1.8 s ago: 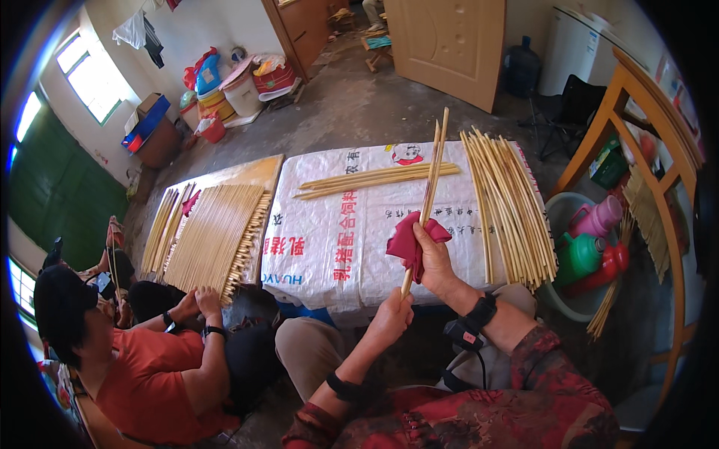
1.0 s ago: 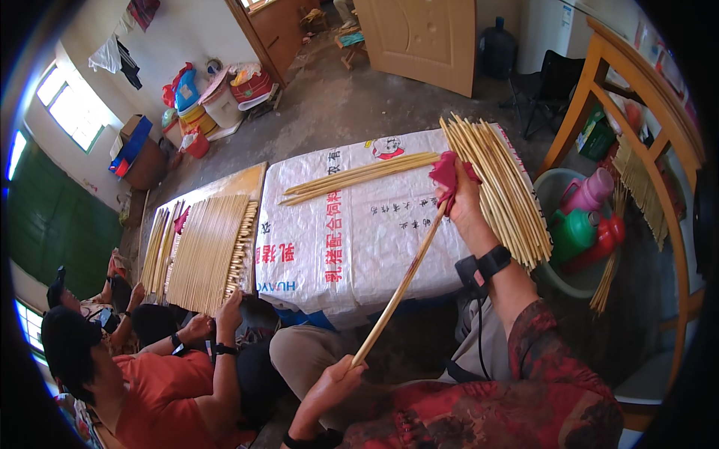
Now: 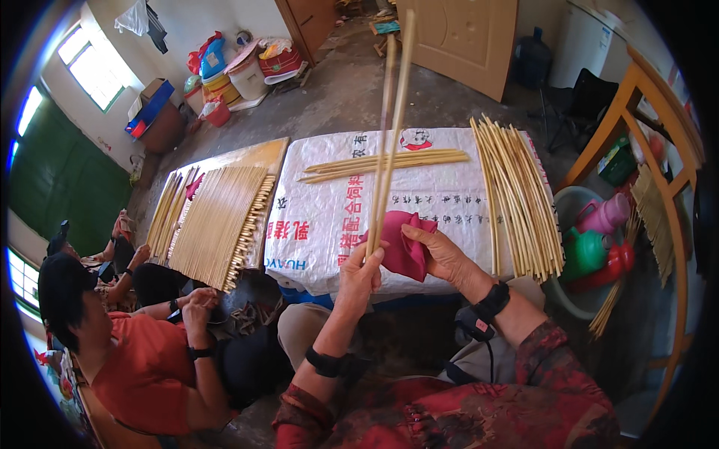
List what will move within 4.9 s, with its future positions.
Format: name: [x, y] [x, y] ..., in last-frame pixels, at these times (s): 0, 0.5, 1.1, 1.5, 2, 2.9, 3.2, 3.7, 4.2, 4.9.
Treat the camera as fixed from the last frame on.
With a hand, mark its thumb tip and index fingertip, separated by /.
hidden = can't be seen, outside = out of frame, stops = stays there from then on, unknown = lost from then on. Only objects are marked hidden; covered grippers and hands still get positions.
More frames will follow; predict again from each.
magenta cloth: [403, 242] [385, 231] [417, 229] [417, 227] [404, 225] [424, 213] [409, 233] [449, 191] [505, 169] [416, 222]
pair of long yellow stalks: [386, 152] [367, 115] [370, 149] [404, 170] [422, 175] [433, 206] [424, 197] [439, 231] [432, 270] [425, 173]
left hand: [381, 252]/[389, 248] [371, 219]/[382, 215] [382, 241]/[390, 238] [391, 254]/[394, 258] [414, 268]/[415, 281] [410, 295]/[415, 305] [416, 282]/[418, 293] [390, 334]/[391, 341] [348, 369]/[352, 372] [400, 268]/[399, 276]
right hand: [409, 222]/[396, 223] [390, 248]/[378, 259] [417, 237]/[413, 218] [426, 222]/[417, 210] [418, 214]/[404, 214] [440, 199]/[420, 199] [424, 216]/[409, 215] [464, 177]/[448, 181] [516, 161]/[502, 153] [423, 216]/[412, 206]

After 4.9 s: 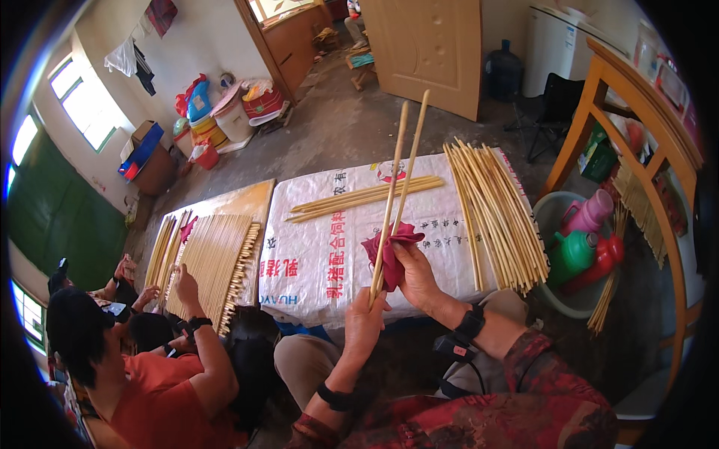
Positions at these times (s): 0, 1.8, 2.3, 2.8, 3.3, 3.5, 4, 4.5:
magenta cloth: [391, 251] [411, 236] [395, 259] [485, 189] [398, 244] [394, 248] [381, 260] [369, 305]
pair of long yellow stalks: [394, 204] [385, 189] [406, 215] [384, 296] [390, 234] [389, 241] [359, 227] [345, 331]
left hand: [381, 296]/[381, 303] [374, 307]/[393, 319] [399, 305]/[414, 317] [347, 374]/[356, 384] [398, 332]/[405, 341] [410, 337]/[416, 347] [372, 344]/[370, 334] [331, 355]/[324, 348]
right hand: [396, 245]/[387, 237] [433, 218]/[408, 216] [399, 244]/[393, 255] [484, 173]/[473, 173] [395, 234]/[381, 237] [386, 249]/[379, 247] [374, 276]/[370, 263] [361, 315]/[355, 310]

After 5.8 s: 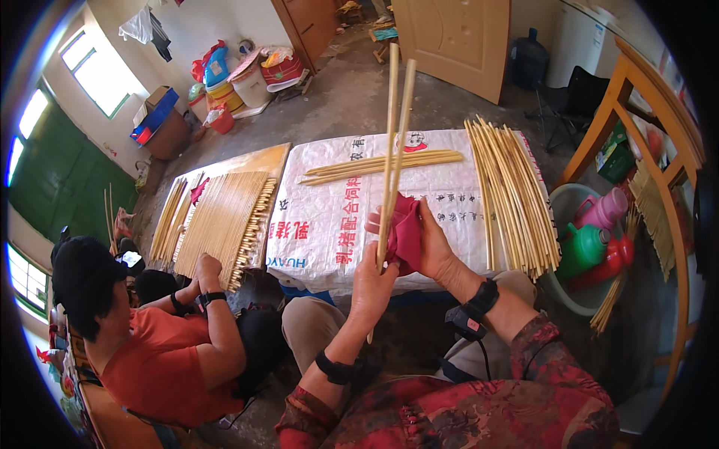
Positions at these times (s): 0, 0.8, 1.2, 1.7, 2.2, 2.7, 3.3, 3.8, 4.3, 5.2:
magenta cloth: [403, 233] [382, 238] [375, 243] [383, 237] [388, 239] [393, 242] [409, 247] [414, 236] [392, 237] [451, 189]
pair of long yellow stalks: [391, 191] [329, 214] [326, 210] [324, 222] [364, 256] [319, 184] [354, 211] [380, 205] [405, 223] [423, 260]
left hand: [396, 261]/[388, 247] [359, 259]/[358, 258] [356, 256]/[356, 252] [362, 261]/[359, 265] [374, 259]/[374, 268] [360, 235]/[362, 232] [376, 250]/[373, 252] [382, 261]/[375, 259] [410, 268]/[411, 282] [393, 328]/[386, 336]
right hand: [426, 199]/[386, 203] [401, 233]/[391, 219] [398, 227]/[380, 230] [410, 231]/[396, 222] [411, 226]/[398, 216] [417, 225]/[397, 228] [396, 244]/[387, 236] [412, 223]/[404, 220] [406, 224]/[396, 227] [465, 168]/[455, 174]

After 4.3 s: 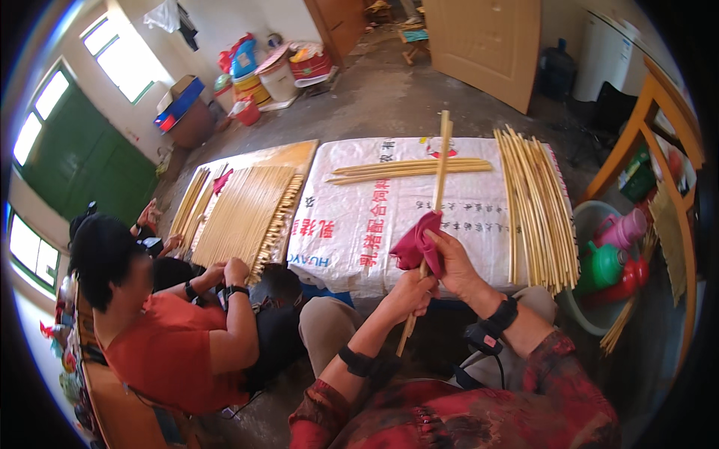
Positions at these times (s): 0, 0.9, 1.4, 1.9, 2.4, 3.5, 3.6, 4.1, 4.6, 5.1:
magenta cloth: [418, 244] [478, 198] [503, 187] [433, 229] [445, 227] [451, 224] [439, 235] [471, 213] [475, 200] [436, 242]
pair of long yellow stalks: [431, 230] [447, 269] [370, 299] [446, 204] [455, 221] [438, 193] [448, 192] [460, 229] [403, 225] [458, 206]
left hand: [433, 276]/[432, 290] [411, 335]/[404, 343] [336, 365]/[340, 365] [422, 264]/[418, 253] [434, 295]/[429, 297] [416, 261]/[418, 267] [425, 258]/[426, 264] [421, 305]/[417, 309] [352, 328]/[363, 343] [426, 282]/[439, 293]
right hand: [433, 231]/[423, 234] [494, 178]/[483, 183] [517, 173]/[505, 165] [460, 213]/[441, 210] [457, 209]/[450, 216] [471, 208]/[452, 203] [454, 219]/[442, 215] [483, 195]/[474, 199] [501, 184]/[487, 178] [452, 218]/[444, 223]

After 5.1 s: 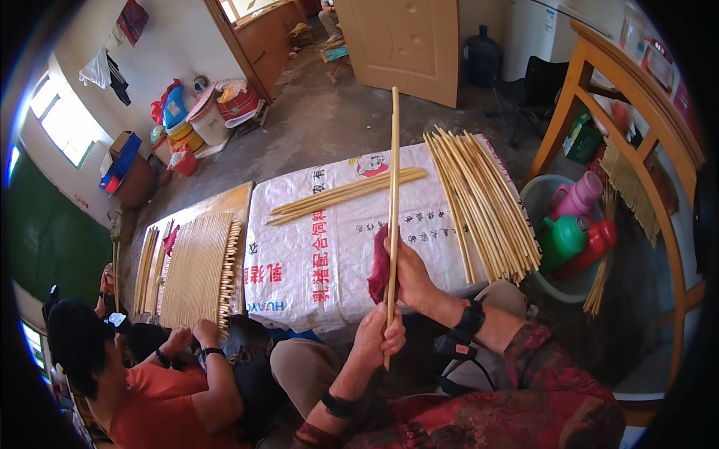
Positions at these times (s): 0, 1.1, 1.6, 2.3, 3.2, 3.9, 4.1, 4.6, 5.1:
magenta cloth: [380, 265] [393, 267] [400, 263] [502, 216] [489, 221] [392, 195] [380, 196] [377, 194] [379, 211]
pair of long yellow stalks: [394, 224] [385, 210] [391, 222] [482, 190] hidden hidden hidden hidden hidden
pair of long yellow stalks: hidden hidden hidden hidden hidden [340, 204] [338, 205] [343, 202] [349, 223]
left hand: [380, 306]/[396, 313] [388, 288]/[392, 289] [396, 286]/[404, 292] [378, 271]/[388, 273] unknown
right hand: [391, 238]/[384, 245] [380, 257]/[381, 254] [391, 249]/[385, 253] [486, 210]/[495, 204] [482, 214]/[489, 210] [377, 192]/[378, 192] [367, 194]/[368, 193] [364, 197]/[363, 196] [369, 216]/[371, 213]

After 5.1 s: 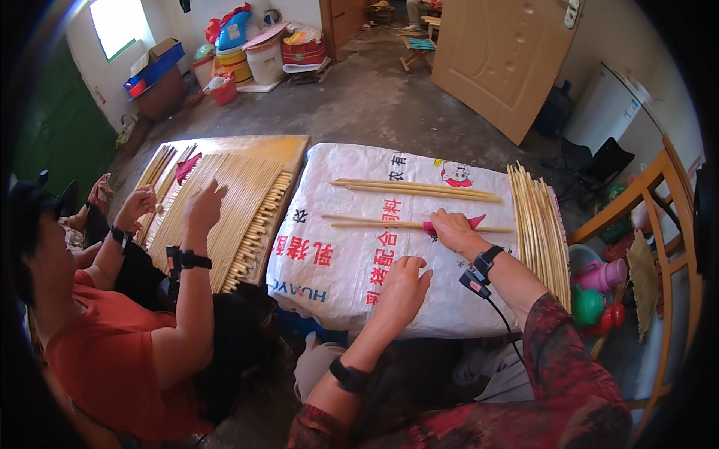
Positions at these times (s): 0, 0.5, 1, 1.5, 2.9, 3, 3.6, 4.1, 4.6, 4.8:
magenta cloth: [449, 226] [477, 231] [508, 213] [451, 270] [503, 251] [499, 250] [439, 254] [475, 255] [498, 234] [508, 230]
pair of long yellow stalks: [413, 226] [440, 248] [450, 213] [441, 201] [421, 226] [428, 230] [451, 233] [496, 232] [491, 266] [489, 283]
left hand: [429, 274]/[422, 265] [403, 285]/[397, 272] [423, 277]/[414, 281] [442, 273]/[440, 271] [424, 273]/[428, 268] [425, 275]/[429, 270] [442, 287]/[441, 287] [456, 302]/[449, 300] [447, 335]/[441, 333] [435, 368]/[426, 366]
right hand: [438, 226]/[439, 224] [472, 231]/[469, 229] [520, 194]/[510, 184] [475, 242]/[454, 240] [507, 240]/[504, 232] [507, 239]/[504, 231] [459, 266]/[452, 260] [482, 248]/[472, 248] [508, 222]/[495, 231] [517, 220]/[506, 229]

